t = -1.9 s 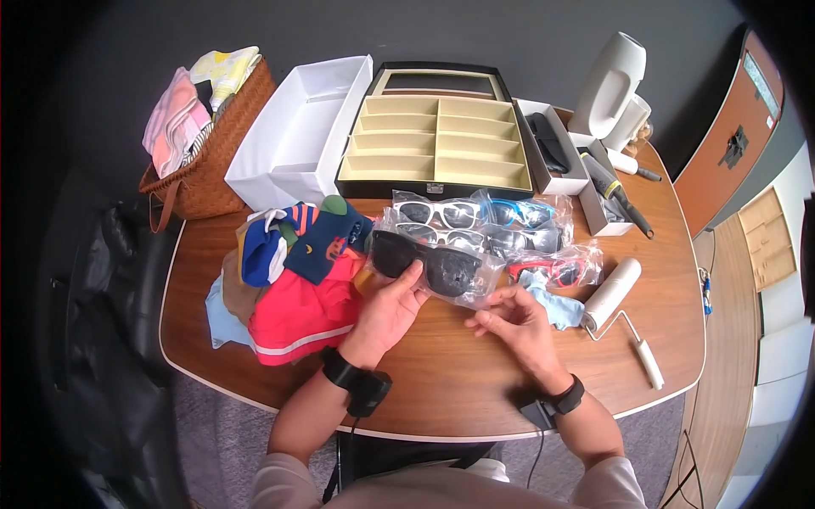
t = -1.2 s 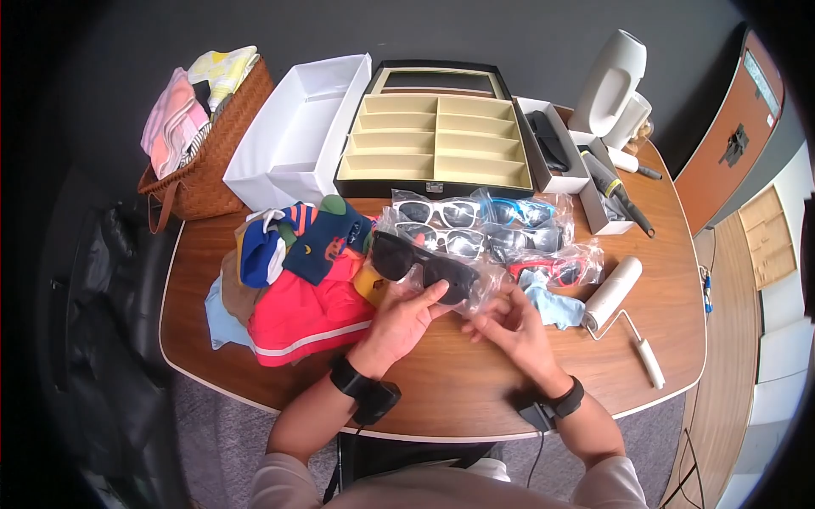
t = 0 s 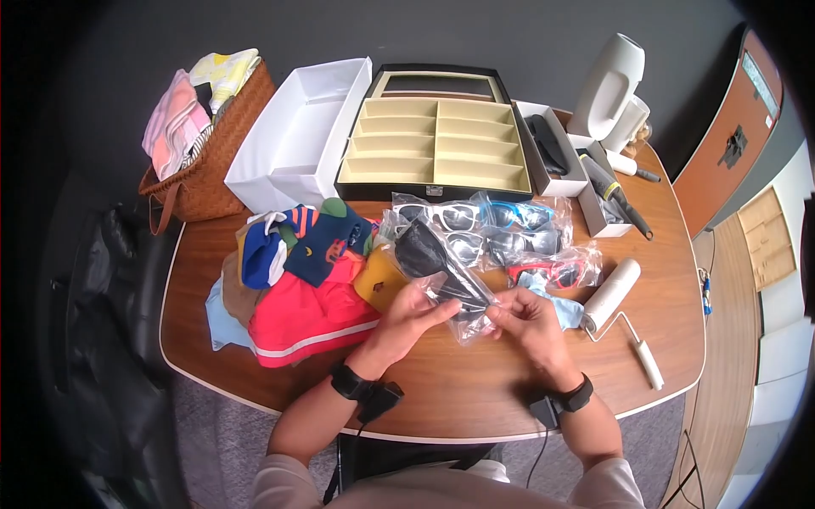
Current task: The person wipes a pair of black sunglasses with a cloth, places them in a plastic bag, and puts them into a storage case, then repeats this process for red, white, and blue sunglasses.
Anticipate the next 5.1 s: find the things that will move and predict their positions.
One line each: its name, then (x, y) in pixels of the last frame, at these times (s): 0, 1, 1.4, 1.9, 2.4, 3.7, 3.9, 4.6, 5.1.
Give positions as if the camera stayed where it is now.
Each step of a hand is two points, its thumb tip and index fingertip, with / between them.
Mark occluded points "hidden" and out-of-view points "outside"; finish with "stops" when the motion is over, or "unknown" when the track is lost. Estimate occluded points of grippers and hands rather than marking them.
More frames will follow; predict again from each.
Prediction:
black sunglasses in clear plastic bag: (444, 272) (450, 275) (428, 261) (470, 157) (480, 177) stops
red sunglasses: (549, 274) (549, 274) (549, 274) (549, 274) (549, 274) (549, 274) (549, 274) (469, 303) (468, 281)
clear plastic bag with label: (558, 268) (558, 268) (558, 268) (558, 268) (558, 268) (558, 268) (558, 268) (476, 303) (475, 279)
light blue cleaning cloth: (558, 307) (558, 307) (558, 307) (558, 307) (558, 307) (538, 313) (523, 339) stops
left hand: (460, 303)/(466, 283) (453, 308)/(470, 295) (469, 313)/(460, 271) (472, 312)/(458, 276) (466, 304)/(454, 277) (456, 305)/(454, 287) (456, 305)/(455, 288) (460, 301)/(463, 279) (418, 267)/(432, 248)
right hand: (491, 310)/(488, 302) (492, 288)/(480, 249) (444, 276)/(448, 257) (489, 155)/(487, 142) (498, 170)/(489, 163) (535, 336)/(530, 304) (526, 346)/(522, 313) (505, 311)/(508, 288) (542, 277)/(534, 267)

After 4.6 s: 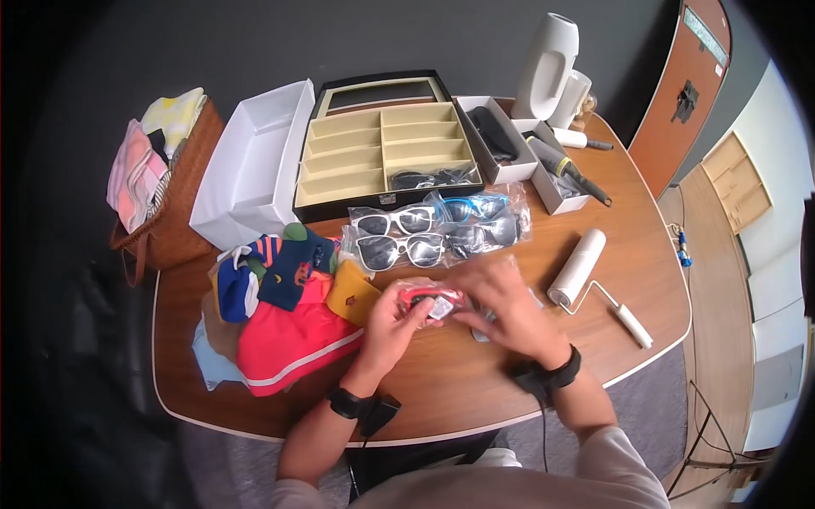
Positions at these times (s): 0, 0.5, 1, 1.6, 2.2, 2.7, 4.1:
red sunglasses: (436, 300) (433, 279) (425, 274) (472, 257) (491, 242) (439, 286) (440, 298)
clear plastic bag with label: (443, 299) (440, 276) (435, 271) (405, 266) (418, 275) (412, 281) (412, 281)
light blue cleaning cloth: (486, 326) (486, 326) (486, 326) (486, 326) (486, 326) (486, 326) (472, 318)
left hand: (428, 300)/(427, 278) (382, 275)/(393, 255) (374, 270)/(385, 251) (351, 268)/(365, 255) (376, 287)/(344, 260) (423, 298)/(418, 291) (430, 305)/(424, 297)
right hand: (472, 302)/(470, 279) (502, 262)/(494, 254) (492, 277)/(486, 260) (517, 259)/(507, 249) (538, 245)/(532, 233) (491, 281)/(482, 266) (458, 291)/(472, 296)

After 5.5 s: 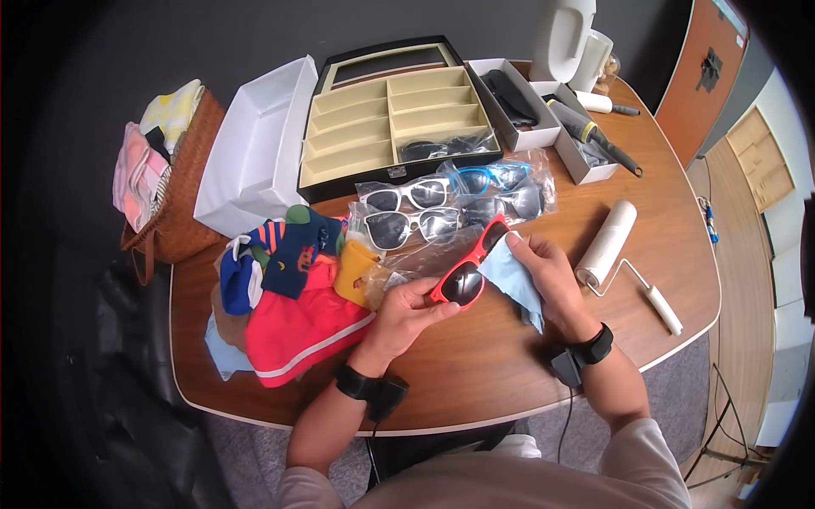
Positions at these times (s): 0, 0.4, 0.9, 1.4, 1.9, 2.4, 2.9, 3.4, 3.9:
red sunglasses: (475, 261) (473, 249) (480, 254) (480, 255) (476, 247) (479, 249) (484, 257) (482, 265) (492, 264)
light blue cleaning cloth: (511, 276) (489, 308) (487, 313) (495, 305) (489, 314) (492, 296) (526, 266) (519, 265) (519, 271)
left hand: (455, 308)/(461, 282) (457, 306)/(464, 280) (458, 314)/(469, 288) (463, 313)/(470, 286) (460, 306)/(467, 281) (454, 302)/(462, 284) (455, 302)/(461, 286) (452, 298)/(464, 288) (466, 312)/(469, 303)
right hand: (512, 236)/(504, 248) (482, 267)/(481, 285) (475, 277)/(481, 287) (473, 281)/(492, 282) (466, 295)/(485, 290) (484, 273)/(494, 270) (519, 235)/(519, 229) (523, 237)/(527, 242) (530, 233)/(519, 233)

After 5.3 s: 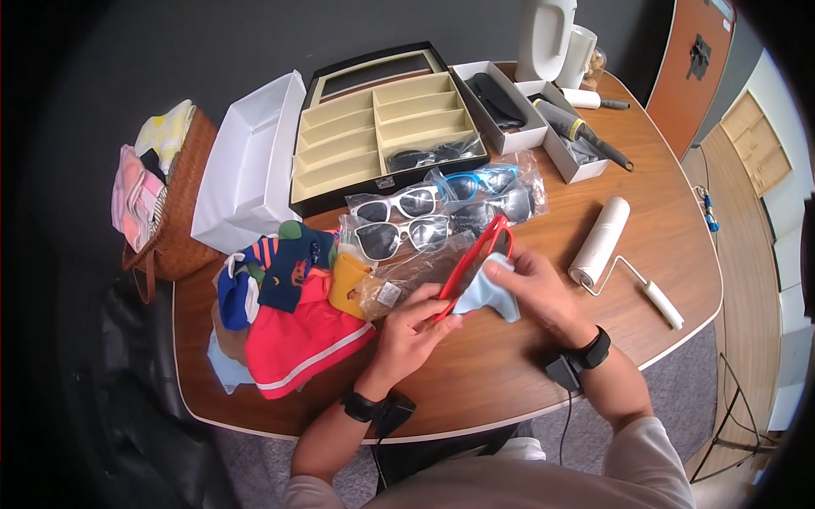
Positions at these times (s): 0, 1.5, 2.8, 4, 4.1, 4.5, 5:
red sunglasses: (476, 267) (458, 288) (457, 313) (461, 317) (463, 323) stops
light blue cleaning cloth: (488, 291) (510, 277) (477, 295) (484, 320) stops
left hand: (457, 321)/(460, 305) (435, 306)/(432, 285) (457, 311)/(463, 296) (457, 317)/(463, 305) (459, 321)/(465, 310) stops
right hand: (488, 261)/(481, 261) (490, 277)/(503, 264) (474, 280)/(472, 260) (459, 295)/(469, 287) stops

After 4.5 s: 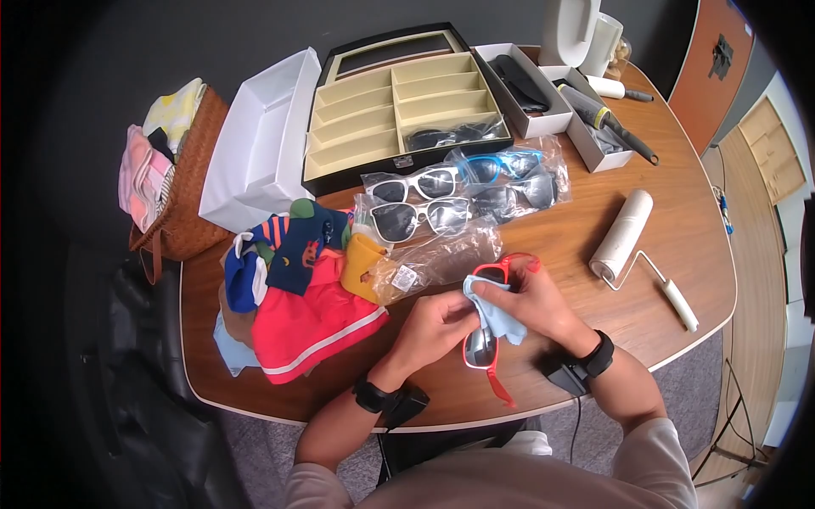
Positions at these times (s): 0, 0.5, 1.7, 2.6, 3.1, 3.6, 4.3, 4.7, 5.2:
red sunglasses: (483, 316) (482, 313) (496, 292) (479, 267) (485, 277) (466, 278) (460, 267) (477, 291) (482, 297)
light blue cleaning cloth: (499, 313) (499, 315) (508, 289) (499, 306) (495, 319) (492, 313) (495, 322) stops
left hand: (479, 314)/(487, 303) (478, 313)/(489, 299) (483, 315)/(490, 308) (469, 296)/(476, 272) (480, 309)/(485, 283) (464, 294)/(474, 283) (451, 285)/(467, 280) (465, 302)/(480, 293) (472, 317)/(488, 313)
right hand: (476, 287)/(482, 281) (480, 286)/(484, 278) (507, 250)/(501, 256) (479, 282)/(495, 278) (474, 305)/(491, 282) (479, 301)/(486, 286) (479, 304)/(486, 313) (481, 298)/(495, 305) (489, 294)/(504, 299)

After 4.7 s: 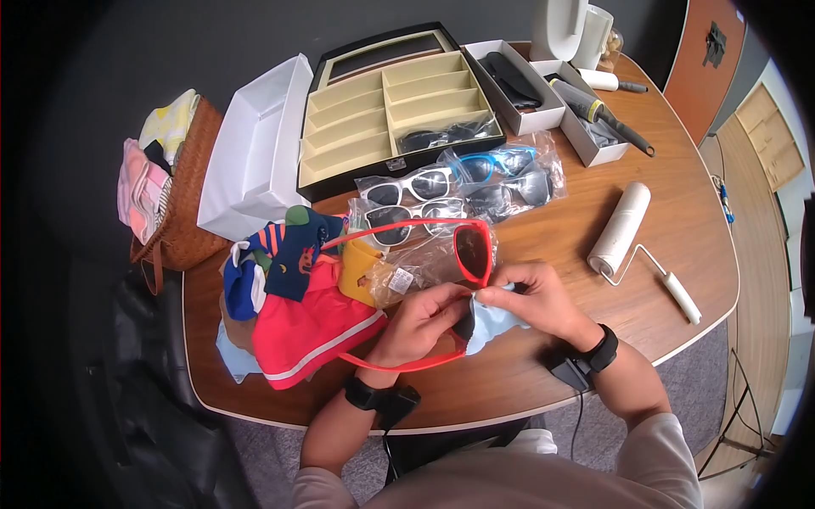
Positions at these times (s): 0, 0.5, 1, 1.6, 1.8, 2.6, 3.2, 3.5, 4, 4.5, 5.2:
red sunglasses: (472, 291) (478, 298) (491, 317) (491, 281) (498, 265) (495, 262) (499, 273) (512, 277) (487, 264) (465, 240) (491, 267)
light blue cleaning cloth: (492, 321) (495, 317) (515, 308) (538, 273) (544, 266) (530, 276) (513, 305) (491, 334) (499, 294) (533, 229) (518, 219)
left hand: (461, 303)/(476, 293) (468, 317)/(485, 313) (476, 331)/(494, 333) (426, 286)/(469, 279) (405, 297)/(444, 276) (419, 301)/(450, 275) (451, 320)/(472, 287) (462, 323)/(474, 302) (447, 312)/(452, 286) (426, 281)/(429, 256) (445, 292)/(442, 266)
right hand: (476, 298)/(491, 305) (484, 294)/(500, 298) (504, 278)/(496, 245) (548, 223)/(532, 239) (556, 213)/(538, 227) (536, 234)/(530, 218) (498, 271)/(502, 225) (466, 324)/(469, 262) (491, 273)/(491, 263) (533, 227)/(552, 198) (495, 275)/(530, 195)

